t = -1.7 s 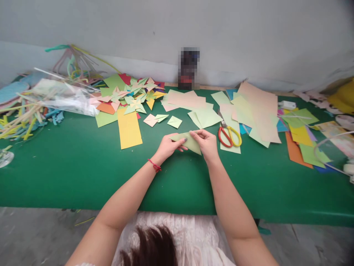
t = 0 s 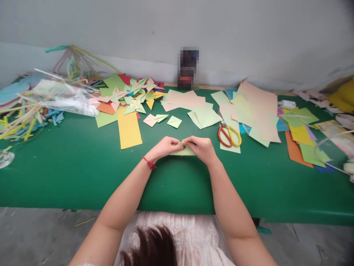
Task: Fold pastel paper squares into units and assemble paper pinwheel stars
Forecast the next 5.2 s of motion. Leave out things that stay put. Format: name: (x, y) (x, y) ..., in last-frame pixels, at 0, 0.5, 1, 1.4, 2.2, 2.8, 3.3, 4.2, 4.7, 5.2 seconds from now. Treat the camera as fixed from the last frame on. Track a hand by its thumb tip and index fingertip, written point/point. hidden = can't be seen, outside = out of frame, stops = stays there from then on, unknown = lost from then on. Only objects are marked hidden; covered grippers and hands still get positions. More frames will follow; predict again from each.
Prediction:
light green folded paper: (185, 149) (186, 148) (198, 136) (186, 138) (185, 138) (186, 137) (185, 138) (186, 138) stops
left hand: (186, 147)/(177, 152) (185, 151)/(184, 151) (181, 139)/(178, 141) (192, 139)/(191, 136) (175, 131)/(176, 135) (170, 128)/(174, 133) (171, 130)/(176, 136) (191, 139)/(191, 148) (197, 152)/(195, 148) (200, 152)/(198, 157)
right hand: (185, 143)/(182, 144) (187, 141)/(185, 142) (203, 130)/(202, 130) (193, 132)/(191, 132) (190, 132)/(188, 132) (194, 132)/(191, 132) (191, 133)/(188, 133) (194, 131)/(192, 132) (196, 130)/(194, 131) (196, 129)/(195, 132)

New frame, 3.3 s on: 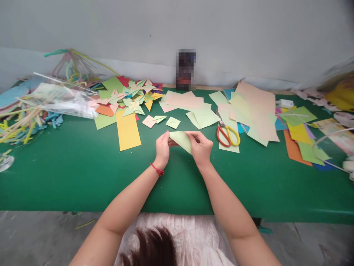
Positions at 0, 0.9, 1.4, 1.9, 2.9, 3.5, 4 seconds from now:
left hand: (170, 131)/(174, 137) (190, 140)/(189, 148) (195, 153)/(193, 149) (198, 152)/(196, 157) (190, 141)/(188, 144) (184, 139)/(182, 136) (176, 137)/(179, 139)
right hand: (189, 134)/(186, 134) (191, 131)/(190, 132) (193, 130)/(192, 132) (194, 130)/(193, 132) (191, 131)/(191, 132) (188, 132)/(187, 135) (191, 147)/(188, 131)

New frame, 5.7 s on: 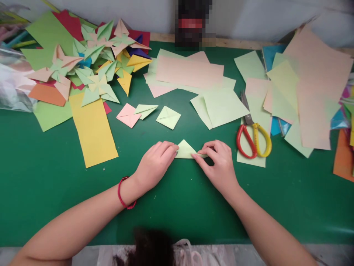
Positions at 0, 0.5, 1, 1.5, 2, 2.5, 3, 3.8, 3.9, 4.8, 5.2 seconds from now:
left hand: (175, 155)/(178, 151) (173, 154)/(179, 150) (177, 160)/(185, 156) (185, 157)/(183, 154) (160, 165)/(172, 161) (185, 164)/(176, 157) (175, 161)/(183, 157) (176, 162)/(181, 156) (175, 162)/(183, 155) (177, 159)/(183, 153) (169, 157)/(184, 149)
right hand: (196, 155)/(200, 156) (196, 154)/(202, 156) (196, 153)/(201, 152) (191, 157)/(196, 157) (208, 156)/(206, 152) (193, 149)/(189, 148) (195, 153)/(189, 150) (202, 150)/(197, 146) (203, 150)/(198, 145) (203, 149)/(191, 147) (196, 160)/(197, 137)

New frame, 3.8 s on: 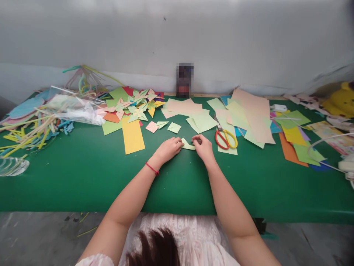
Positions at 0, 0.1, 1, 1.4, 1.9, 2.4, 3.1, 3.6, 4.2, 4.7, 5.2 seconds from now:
light green folded paper: (186, 145) (187, 145) (187, 141) (186, 137) (181, 137) (191, 136) (178, 138) stops
left hand: (180, 147)/(183, 146) (180, 148)/(184, 146) (181, 144)/(184, 143) (176, 140)/(184, 136) (180, 136)/(182, 137) (185, 143)/(187, 140) (181, 139)/(181, 139) (182, 140)/(183, 137) (182, 140)/(182, 136) (179, 137)/(182, 138) (179, 136)/(183, 137)
right hand: (194, 140)/(192, 139) (195, 140)/(192, 139) (192, 134)/(188, 139) (190, 139)/(191, 132) (188, 140)/(188, 140) (200, 133)/(202, 129) (187, 143)/(182, 141) (184, 147)/(180, 145) (185, 144)/(184, 144) stops

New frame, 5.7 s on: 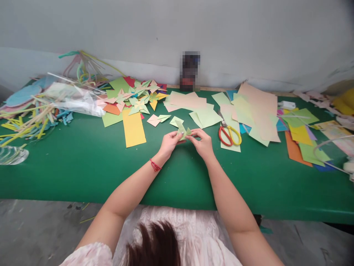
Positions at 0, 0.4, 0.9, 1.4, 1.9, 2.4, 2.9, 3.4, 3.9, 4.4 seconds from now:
left hand: (185, 133)/(187, 133) (185, 133)/(187, 133) (187, 136)/(187, 131) (187, 135)/(184, 129) (184, 133)/(186, 132) (185, 133)/(185, 134) (185, 133)/(186, 135) (188, 137)/(185, 135) stops

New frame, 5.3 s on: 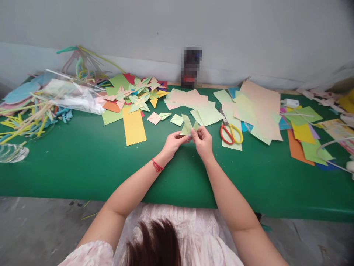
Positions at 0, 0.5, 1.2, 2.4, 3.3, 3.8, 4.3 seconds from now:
left hand: (190, 136)/(190, 134) (190, 134)/(189, 134) (182, 129)/(182, 127) (193, 136)/(191, 138) (190, 132)/(190, 137) (192, 135)/(191, 136) (193, 135)/(192, 138)

